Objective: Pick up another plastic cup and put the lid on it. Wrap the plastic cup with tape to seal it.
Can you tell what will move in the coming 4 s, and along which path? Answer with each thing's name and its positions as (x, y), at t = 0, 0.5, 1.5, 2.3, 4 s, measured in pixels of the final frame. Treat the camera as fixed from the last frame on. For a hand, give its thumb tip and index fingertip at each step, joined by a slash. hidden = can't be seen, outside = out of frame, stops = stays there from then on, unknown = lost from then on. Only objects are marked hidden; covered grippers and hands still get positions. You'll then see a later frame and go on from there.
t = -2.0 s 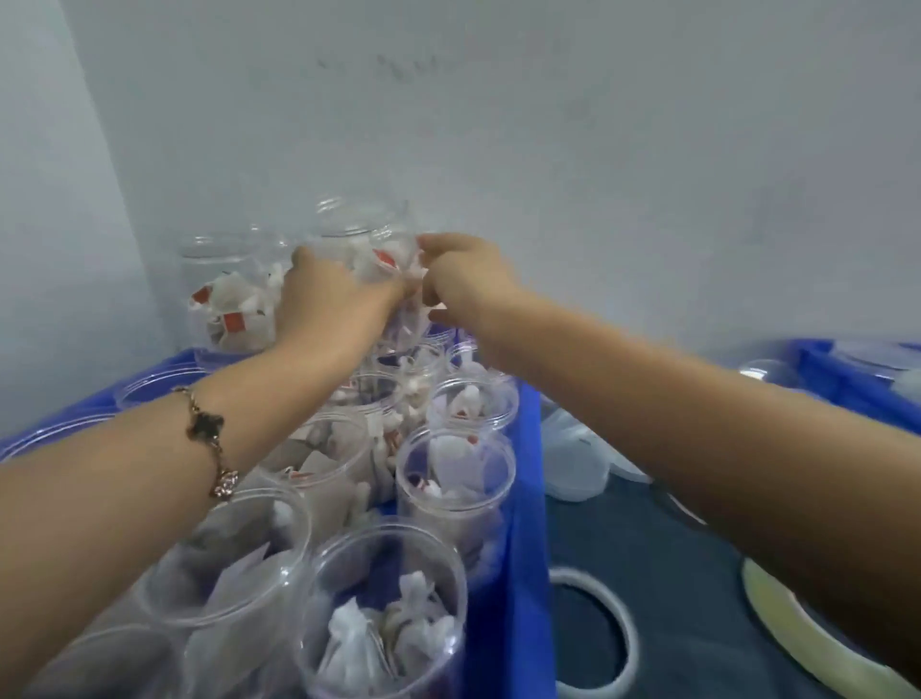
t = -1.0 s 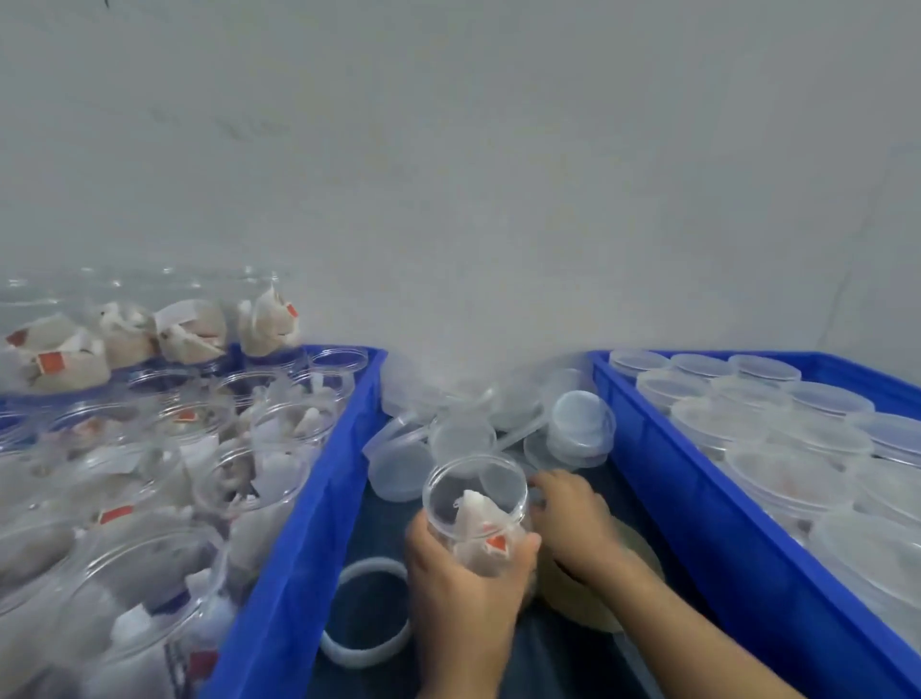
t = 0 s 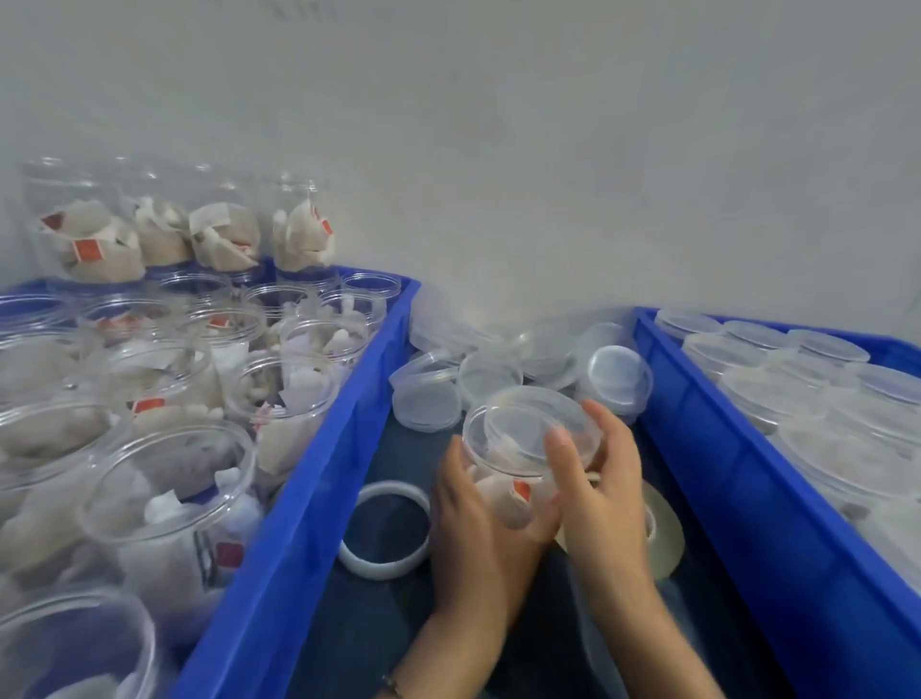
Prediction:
translucent plastic lid: (541, 427) (523, 430) (522, 433) (524, 436) (535, 444)
left hand: (573, 494)/(466, 426) (554, 492)/(477, 431) (562, 500)/(469, 432) (581, 510)/(474, 438) (572, 490)/(529, 440)
right hand: (539, 425)/(574, 397) (488, 472)/(557, 398) (565, 441)/(606, 400) (676, 449)/(673, 421) (476, 482)/(549, 394)

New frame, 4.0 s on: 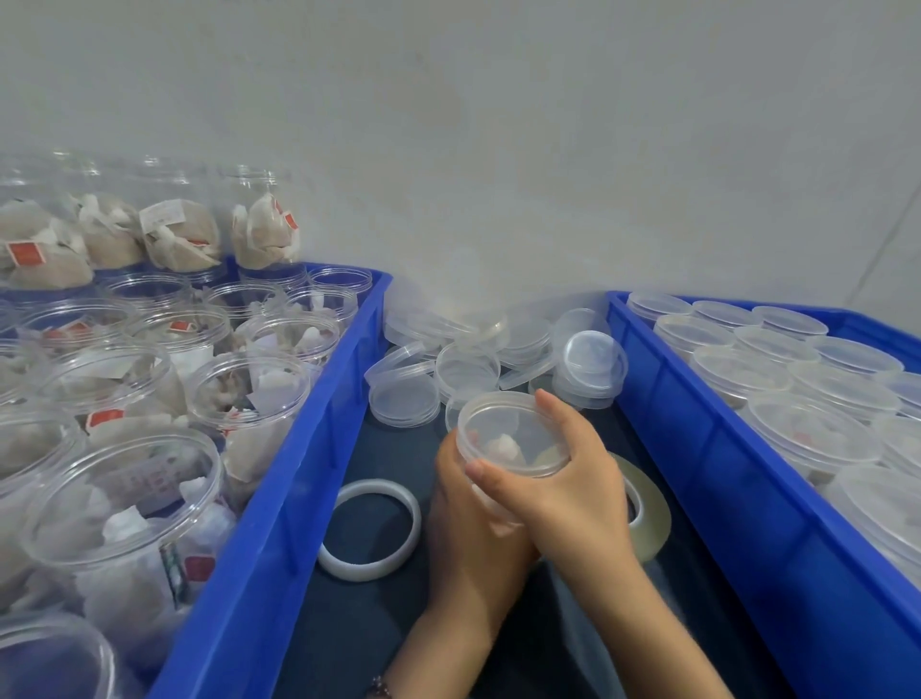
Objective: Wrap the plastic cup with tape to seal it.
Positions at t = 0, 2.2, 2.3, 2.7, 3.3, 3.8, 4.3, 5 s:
clear plastic cup of tea bags: (507, 473) hidden (486, 470) (478, 470) (484, 488) stops
translucent plastic lid: (514, 432) hidden (487, 429) stops
yellowish roll of clear tape: (614, 507) (614, 507) (614, 507) (689, 511) (711, 548) (710, 535) (677, 548) (668, 549)

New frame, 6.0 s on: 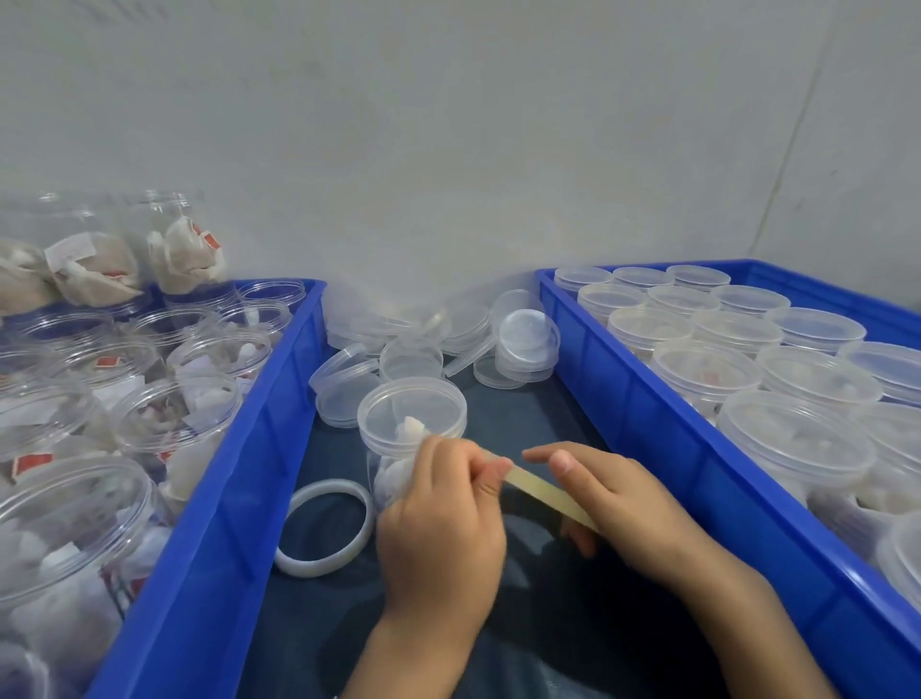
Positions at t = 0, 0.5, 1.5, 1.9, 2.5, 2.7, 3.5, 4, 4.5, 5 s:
clear plastic cup of tea bags: (407, 454) (407, 454) (407, 454) (407, 454) (430, 470) (432, 469) (403, 476) (409, 484) (448, 497) (455, 503)
translucent plastic lid: (412, 411) (412, 411) (412, 411) (412, 411) (430, 412) (432, 412) (400, 398) (405, 405) (447, 405) (452, 407)
yellowish roll of clear tape: (554, 499) (563, 482) (588, 431) (584, 435) (586, 438) (586, 440) (581, 426) (571, 428) (554, 434) (550, 439)
left hand: (501, 454)/(481, 478) (342, 418)/(333, 440) (363, 442)/(361, 458) (377, 436)/(340, 440) (413, 447)/(390, 409) (396, 430)/(392, 405) (448, 439)/(365, 418) (444, 438)/(372, 420) (453, 452)/(448, 444) (445, 468)/(474, 452)
right hand: (554, 440)/(514, 462) (573, 463)/(557, 447) (542, 473)/(566, 456) (536, 465)/(558, 455) (545, 467)/(562, 455) (543, 469)/(560, 456) (551, 431)/(580, 429) (550, 434)/(572, 434) (551, 434)/(557, 435) (542, 433)/(552, 444)

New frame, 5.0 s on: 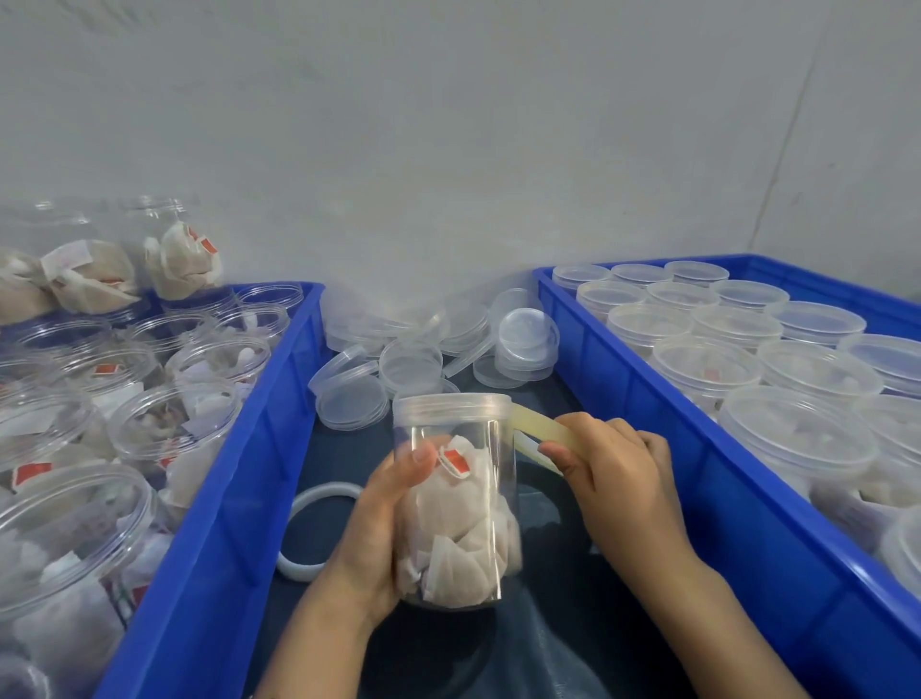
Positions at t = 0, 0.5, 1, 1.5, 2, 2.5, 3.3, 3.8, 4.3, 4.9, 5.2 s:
clear plastic cup of tea bags: (456, 504) (493, 576) (526, 524) (514, 504) (441, 495) (452, 503) (507, 556) (409, 491) (473, 524) (527, 552) (516, 508)
translucent plastic lid: (452, 408) (514, 470) (539, 447) (516, 445) (422, 416) (440, 417) (511, 444) (403, 408) (474, 423) (536, 448) (523, 424)
yellowish roll of clear tape: (551, 438) (517, 438) (577, 417) (579, 436) (537, 453) (547, 429) (526, 429) (586, 419) (571, 428) (551, 424) (579, 425)
left hand: (445, 470)/(474, 452) (474, 549)/(483, 635) (499, 487)/(465, 429) (584, 524)/(494, 420) (473, 442)/(434, 424) (479, 462)/(450, 431) (496, 505)/(543, 476) (442, 434)/(399, 410) (486, 477)/(487, 442) (528, 506)/(523, 435) (475, 447)/(473, 413)
right hand: (543, 432)/(553, 443) (533, 473)/(543, 475) (584, 445)/(604, 474) (567, 441)/(582, 451) (523, 471)/(530, 446) (557, 440)/(565, 432) (548, 458)/(552, 453) (584, 427)/(597, 419) (569, 441)/(583, 426) (540, 450)/(559, 457) (583, 452)/(581, 441)

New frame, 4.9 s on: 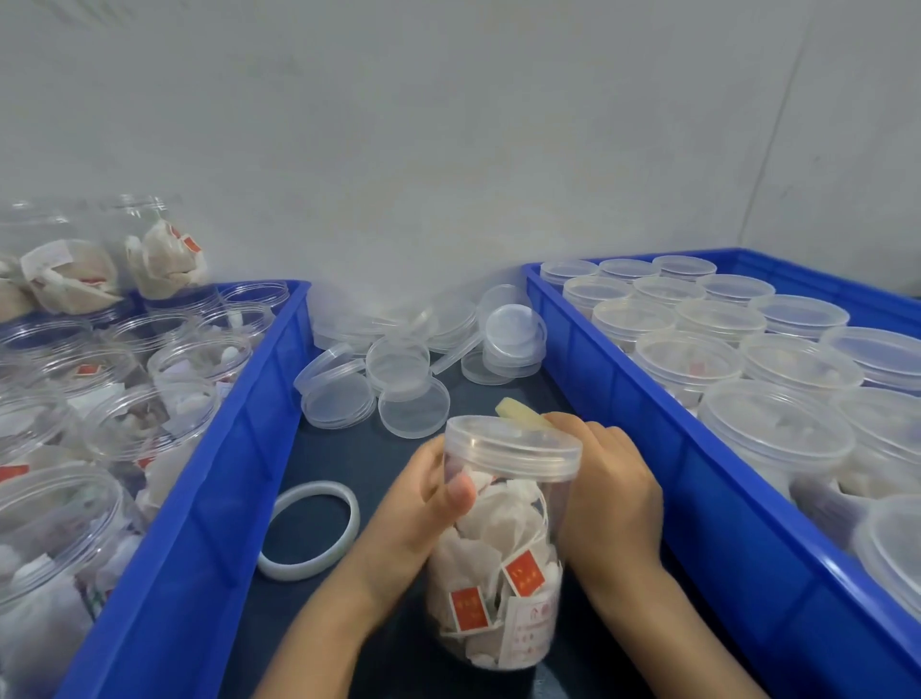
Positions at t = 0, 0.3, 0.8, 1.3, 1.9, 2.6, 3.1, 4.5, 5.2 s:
clear plastic cup of tea bags: (502, 548) (495, 504) (445, 494) (454, 509) (453, 531) (448, 530) (456, 529) (426, 481) (423, 472)
translucent plastic lid: (512, 444) (503, 420) (435, 430) (449, 421) (453, 449) (446, 444) (449, 451) (420, 423) (413, 417)
yellowish roll of clear tape: (532, 419) (561, 420) (524, 445) (538, 446) (552, 438) (547, 457) (551, 438) (493, 409) (480, 401)
left hand: (495, 502)/(503, 431) (453, 443)/(452, 409) (491, 461)/(406, 390) (544, 442)/(484, 361) (468, 538)/(525, 451) (509, 467)/(504, 413) (540, 508)/(500, 402) (466, 417)/(443, 382) (456, 408)/(436, 378)
right hand: (521, 446)/(540, 453) (564, 448)/(563, 437) (507, 467)/(499, 385) (537, 474)/(508, 383) (504, 497)/(507, 398) (518, 468)/(530, 387) (514, 477)/(523, 383) (469, 400)/(467, 374) (455, 389)/(457, 367)

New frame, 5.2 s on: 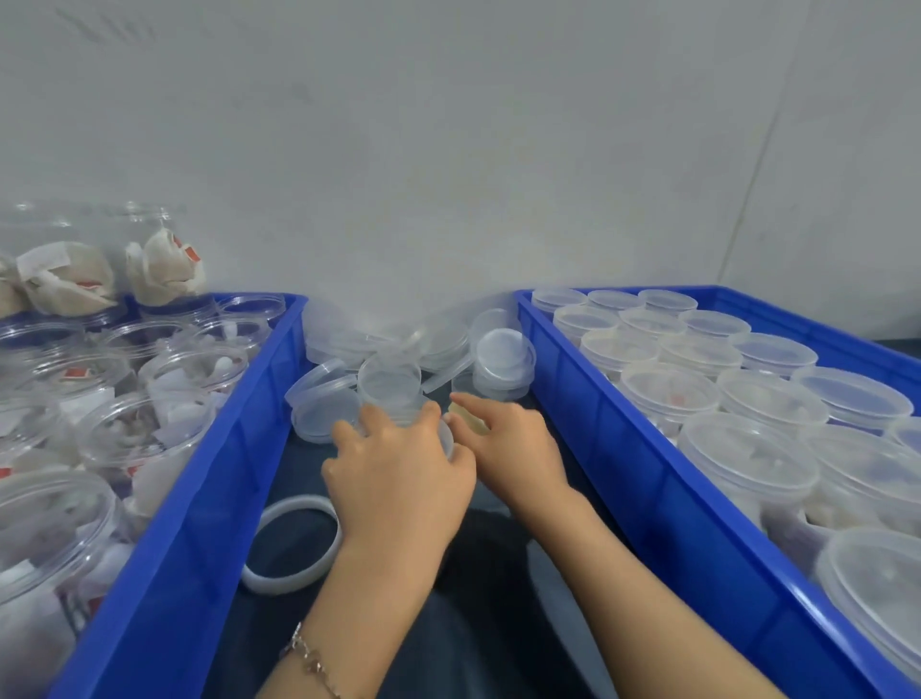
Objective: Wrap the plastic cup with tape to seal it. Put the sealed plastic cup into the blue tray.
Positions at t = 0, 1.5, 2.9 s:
clear plastic cup of tea bags: (413, 490) (431, 486) outside
translucent plastic lid: (406, 435) (423, 452) outside
yellowish roll of clear tape: (472, 422) (523, 439) (638, 509)
left hand: (449, 428)/(429, 397) (471, 444)/(446, 402) outside/(911, 136)
right hand: (447, 409)/(450, 388) (456, 388)/(457, 398) outside

